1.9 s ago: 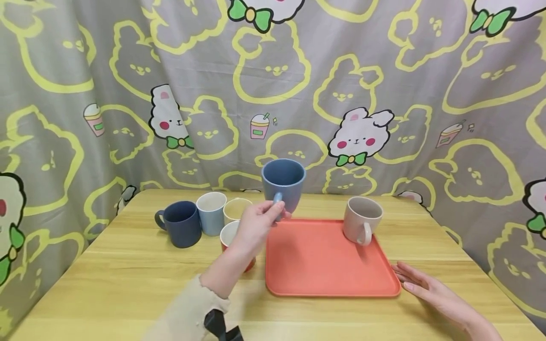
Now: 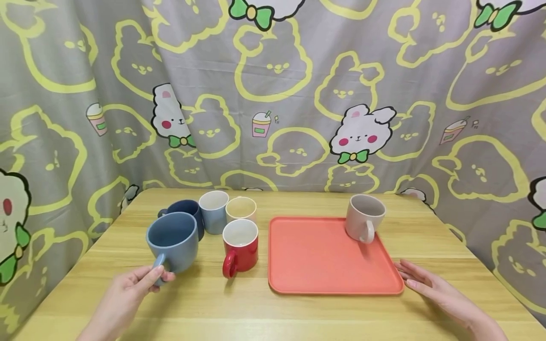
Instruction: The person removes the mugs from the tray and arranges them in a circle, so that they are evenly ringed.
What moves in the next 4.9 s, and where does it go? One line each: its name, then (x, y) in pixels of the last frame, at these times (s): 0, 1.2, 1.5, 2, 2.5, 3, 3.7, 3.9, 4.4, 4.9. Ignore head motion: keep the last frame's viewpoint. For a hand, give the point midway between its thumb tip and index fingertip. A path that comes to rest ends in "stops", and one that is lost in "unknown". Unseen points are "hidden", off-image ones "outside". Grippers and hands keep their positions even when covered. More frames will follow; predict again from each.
large steel-blue mug: (173, 242) (172, 248) (172, 248) (174, 249) (168, 252) stops
left hand: (166, 271) (159, 275) (156, 274) (151, 270) (152, 242) (258, 232) (346, 231) (357, 230) (377, 241) (377, 238)

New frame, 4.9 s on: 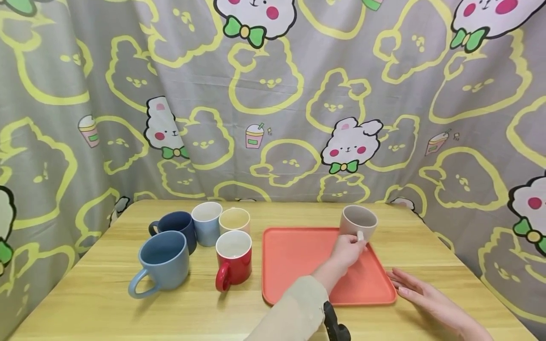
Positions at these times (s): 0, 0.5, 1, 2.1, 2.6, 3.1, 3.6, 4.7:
beige mug: (358, 226) (358, 230) (356, 228) (289, 191) (238, 193) (194, 209) (188, 237) (194, 264)
left hand: (368, 246) (359, 243) (354, 239) (282, 210) (228, 215) (181, 237) (168, 268) (174, 293)

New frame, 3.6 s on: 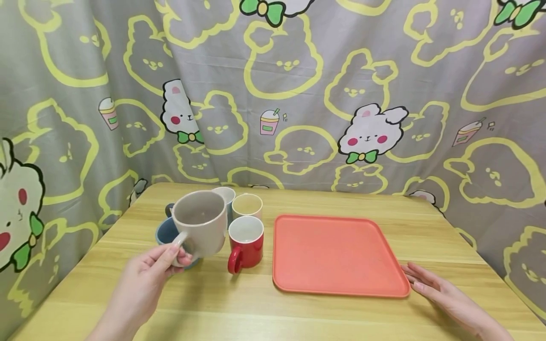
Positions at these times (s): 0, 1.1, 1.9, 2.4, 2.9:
beige mug: (201, 223) (207, 249) (210, 259) stops
left hand: (182, 253) (188, 276) (191, 284) stops

